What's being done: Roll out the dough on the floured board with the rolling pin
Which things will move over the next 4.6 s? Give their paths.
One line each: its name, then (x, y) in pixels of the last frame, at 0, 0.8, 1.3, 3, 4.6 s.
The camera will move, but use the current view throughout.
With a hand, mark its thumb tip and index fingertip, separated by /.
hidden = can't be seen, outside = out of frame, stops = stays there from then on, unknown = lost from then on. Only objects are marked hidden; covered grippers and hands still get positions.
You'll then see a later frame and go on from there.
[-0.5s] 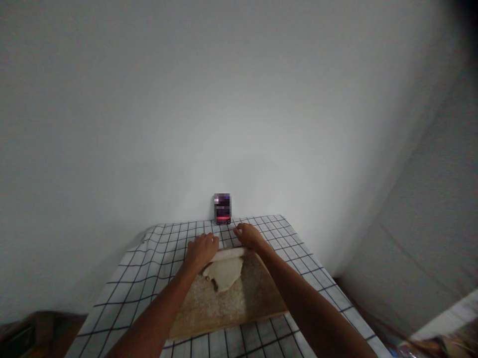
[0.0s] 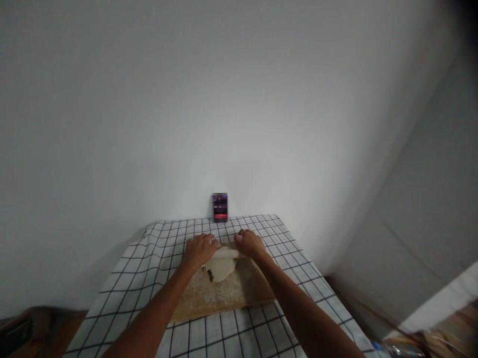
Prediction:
pale wooden rolling pin: (226, 254) (226, 260) (224, 249) (225, 254) (221, 270)
right hand: (236, 236)/(238, 236) (237, 246)/(239, 247) (233, 229)/(237, 229) (236, 241)/(238, 244) (230, 287)/(231, 285)

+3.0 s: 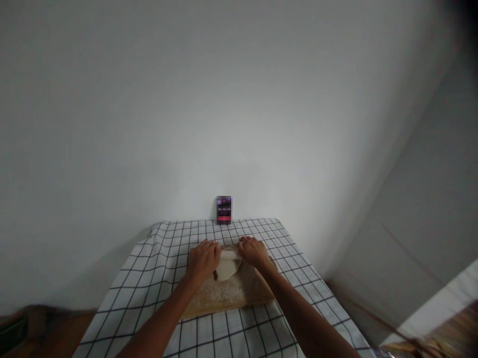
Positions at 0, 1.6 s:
pale wooden rolling pin: (229, 255) (227, 269)
right hand: (240, 242)/(241, 245) (236, 285)/(235, 283)

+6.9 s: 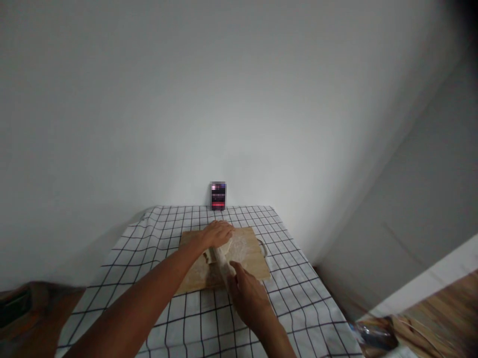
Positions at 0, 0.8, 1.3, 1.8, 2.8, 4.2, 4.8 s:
pale wooden rolling pin: (223, 264) (212, 262) (222, 245) (225, 235) (226, 245) (221, 239) (218, 257)
right hand: (231, 278)/(228, 265) (223, 280)/(220, 265) (235, 239)/(239, 243) (238, 219)/(239, 220) (241, 240)/(238, 239) (233, 226)/(232, 228) (234, 253)/(237, 244)

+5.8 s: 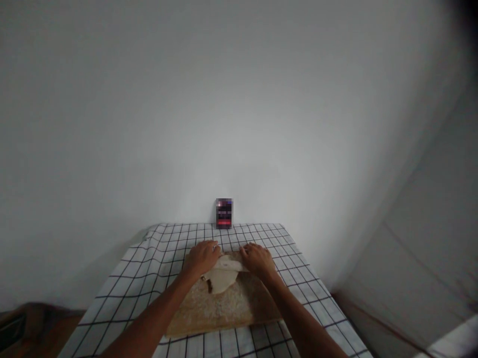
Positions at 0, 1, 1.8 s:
pale wooden rolling pin: (231, 265) (218, 289) (224, 283)
right hand: (242, 248)/(244, 255) (234, 273)/(236, 272) (240, 269)/(234, 259)

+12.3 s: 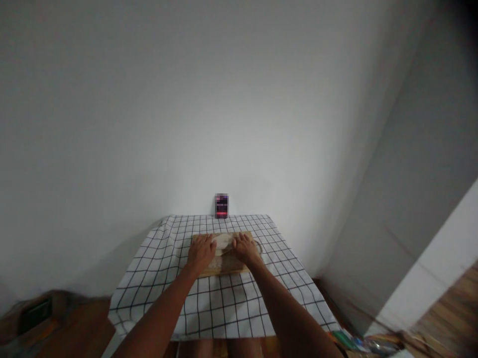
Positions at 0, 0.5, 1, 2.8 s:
pale wooden rolling pin: (224, 247) (222, 241) (222, 237) (222, 237)
right hand: (234, 241)/(234, 240) (233, 232)/(233, 234) (231, 220)/(232, 222) (231, 222)/(233, 224)

